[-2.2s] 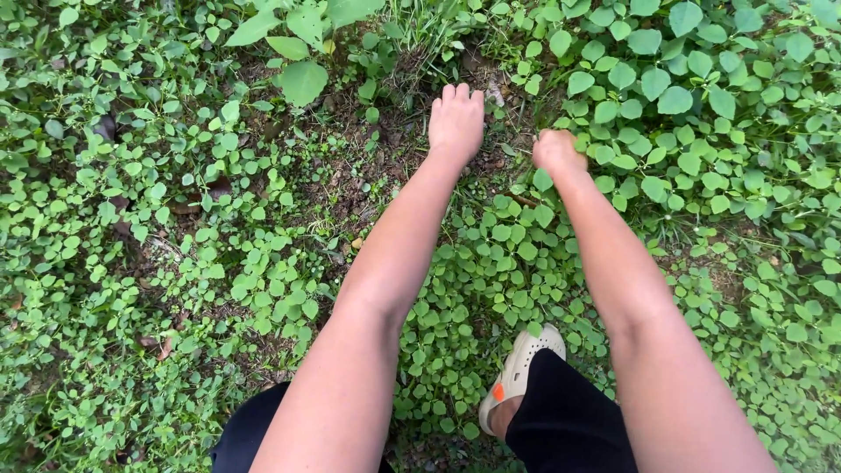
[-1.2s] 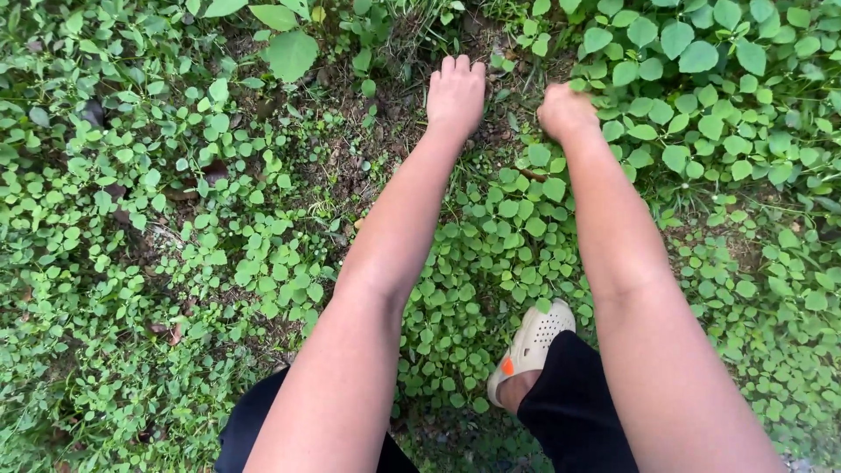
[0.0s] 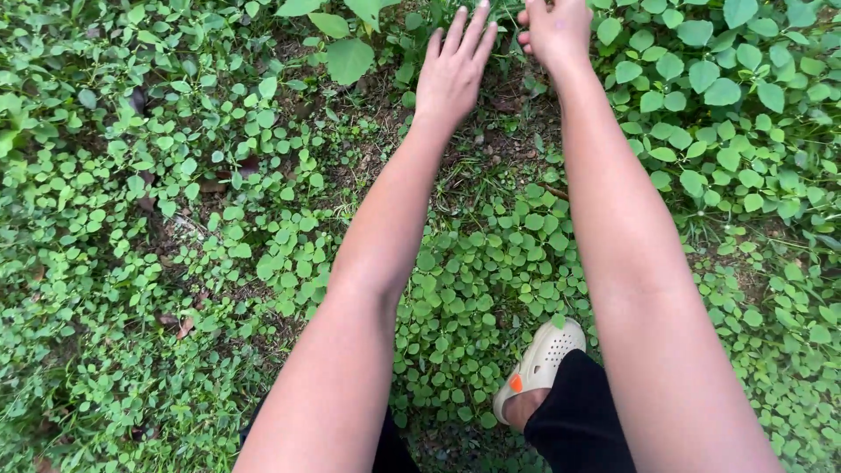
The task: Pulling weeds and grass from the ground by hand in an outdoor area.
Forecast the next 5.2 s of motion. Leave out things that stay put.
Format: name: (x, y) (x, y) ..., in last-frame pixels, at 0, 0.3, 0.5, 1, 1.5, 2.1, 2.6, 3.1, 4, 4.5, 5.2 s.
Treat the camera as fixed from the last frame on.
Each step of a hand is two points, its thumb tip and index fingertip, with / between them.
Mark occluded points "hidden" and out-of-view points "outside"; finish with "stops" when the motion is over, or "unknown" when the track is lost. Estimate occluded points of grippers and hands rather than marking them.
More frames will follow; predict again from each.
bunch of leafy weeds with roots: hidden hidden hidden hidden hidden (573, 180) (570, 199) (589, 149) (577, 153) (617, 120) (575, 137)
left hand: (458, 67)/(483, 26) (482, 67)/(492, 47) (480, 69)/(494, 51) (501, 102)/(514, 86) (552, 168)/(528, 174) (506, 139)/(504, 136) (499, 140)/(500, 138) (494, 135)/(498, 128) (502, 139)/(512, 125) (506, 140)/(512, 130) (503, 140)/(508, 131)
right hand: outside/(521, 4) (520, 71)/(516, 70) (602, 40)/(592, 27) (542, 117)/(562, 109) (546, 165)/(575, 147) (569, 198)/(572, 211) (566, 190)/(576, 206) (578, 122)/(587, 139) (590, 156)/(583, 163) (629, 106)/(628, 116) (555, 145)/(577, 138)

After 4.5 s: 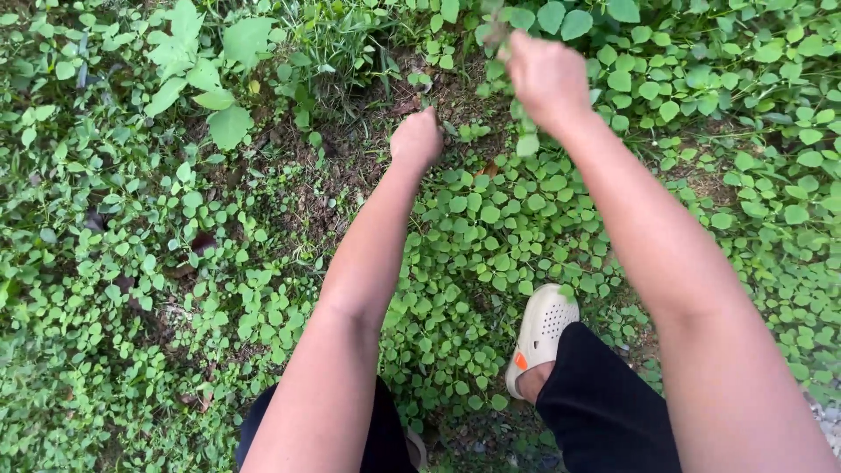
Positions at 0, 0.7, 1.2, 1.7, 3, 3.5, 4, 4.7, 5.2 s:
bunch of leafy weeds with roots: (510, 81) (493, 107) (487, 90) (473, 106) hidden hidden hidden hidden hidden
weed clump with muddy roots: hidden hidden hidden hidden hidden hidden hidden (519, 76) (521, 34)
left hand: (427, 135)/(431, 124) (425, 136)/(429, 126) (420, 132)/(422, 119) (402, 131)/(415, 108) (389, 83)/(380, 59) (401, 119)/(406, 113) (420, 109)/(427, 101) (459, 97)/(462, 89) (483, 93)/(486, 98)
right hand: (515, 65)/(518, 74) (477, 122)/(497, 107) (486, 103)/(491, 107) (480, 91)/(487, 95) (430, 94)/(428, 98) (499, 42)/(506, 38) (505, 85)/(540, 43) (519, 85)/(518, 93) (531, 52)/(533, 74)

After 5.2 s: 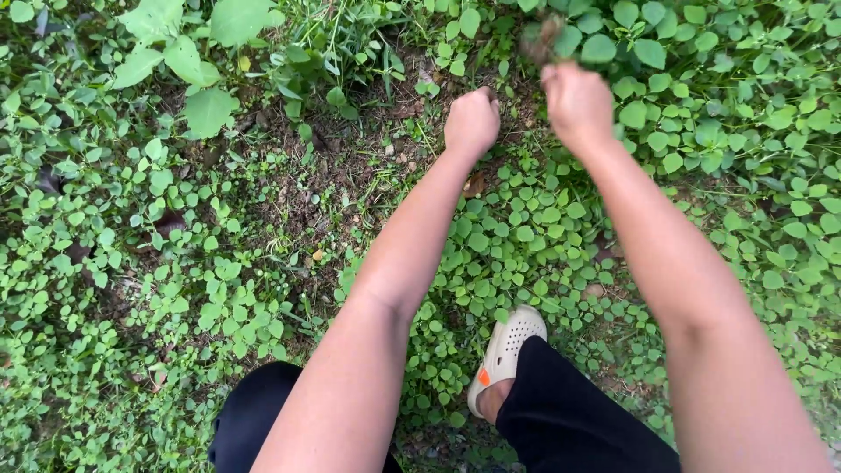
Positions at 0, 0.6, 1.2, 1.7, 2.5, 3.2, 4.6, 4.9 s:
weed clump with muddy roots: (544, 53) (490, 103) (451, 110) (461, 117) (476, 124) (486, 124) (332, 39) hidden
tall broad-leaved weed: hidden (573, 31) (573, 31) (561, 49) (494, 83) hidden hidden hidden
left hand: (494, 106)/(496, 111) (483, 81)/(484, 111) (446, 88)/(460, 97) (462, 82)/(466, 88) (474, 79)/(483, 88) (488, 92)/(480, 94) (292, 38)/(310, 65) (317, 153)/(323, 159)
right hand: (551, 74)/(549, 97) (493, 112)/(487, 108) (508, 53)/(520, 24) (535, 68)/(539, 69) (479, 120)/(471, 114) (552, 86)/(569, 56) outside (378, 96)/(396, 104)

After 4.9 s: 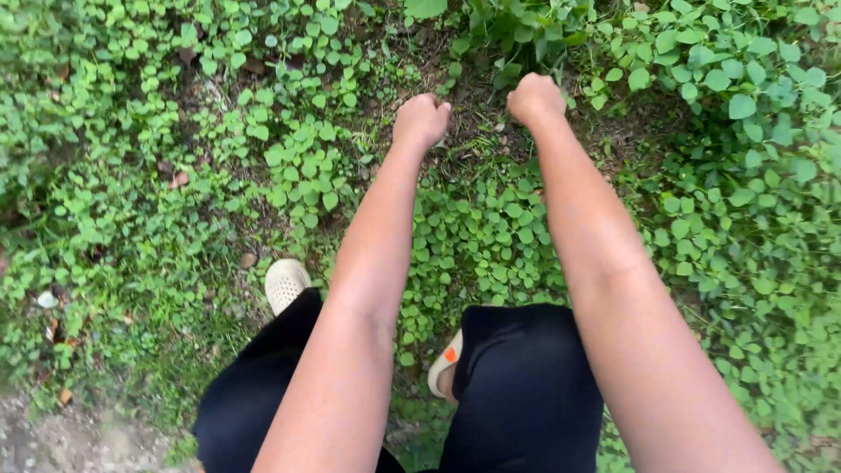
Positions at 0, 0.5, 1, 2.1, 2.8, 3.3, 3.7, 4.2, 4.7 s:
left hand: (450, 102)/(445, 108) (440, 142)/(438, 139) (433, 146)/(431, 142) (430, 138)/(425, 132) (453, 151)/(452, 149) (436, 147)/(434, 142) (462, 153)/(458, 147) (459, 176)/(433, 162) (442, 200)/(436, 200)
right hand: (515, 91)/(524, 107) (486, 160)/(516, 159) (505, 165)/(513, 170) (534, 84)/(536, 93) (507, 204)/(531, 201) (520, 197)/(521, 199) (515, 202)/(530, 223) (500, 177)/(501, 180) (453, 189)/(473, 199)

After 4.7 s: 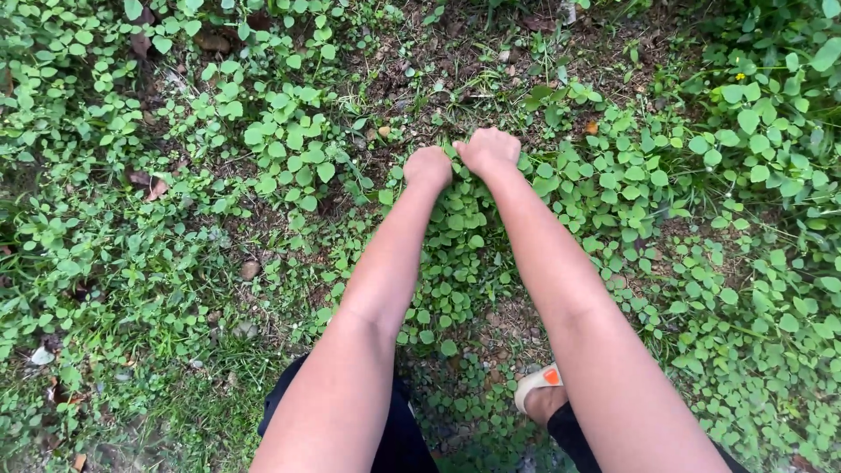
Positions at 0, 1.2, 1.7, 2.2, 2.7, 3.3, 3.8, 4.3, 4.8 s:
handful of round-leaved weeds: (470, 160) (491, 130) (520, 134) (512, 166) (548, 134) (526, 117) (503, 116) (525, 13) hidden
weed with soil-covered roots: (431, 158) (435, 151) (435, 152) (438, 151) (438, 148) (513, 44) (488, 124) hidden hidden
left hand: (445, 165)/(438, 169) (448, 161)/(442, 164) (447, 164)/(442, 168) (448, 161)/(445, 167) (445, 160)/(446, 164) (511, 59)/(504, 70) (502, 114)/(505, 110) (455, 111)/(462, 117) (437, 127)/(435, 133)
right hand: (456, 145)/(479, 154) (495, 128)/(488, 132) (518, 134)/(518, 143) (514, 167)/(519, 170) (526, 116)/(521, 131) (533, 82)/(518, 104) (501, 88)/(496, 93) outside/(517, 1) (460, 159)/(466, 160)

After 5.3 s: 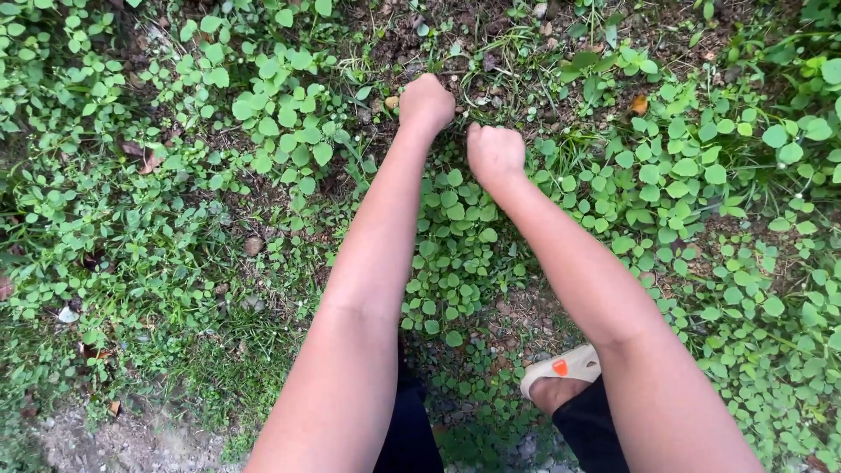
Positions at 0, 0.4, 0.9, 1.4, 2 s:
thin grass tuft: (486, 129) (514, 41) hidden hidden hidden
left hand: (434, 106)/(443, 109) (448, 103)/(455, 93) (498, 110)/(489, 105) (490, 116)/(481, 109) (483, 136)/(486, 105)
right hand: (486, 144)/(479, 136) (530, 69)/(529, 97) (560, 140)/(581, 139) (568, 155)/(571, 161) (569, 163)/(569, 177)

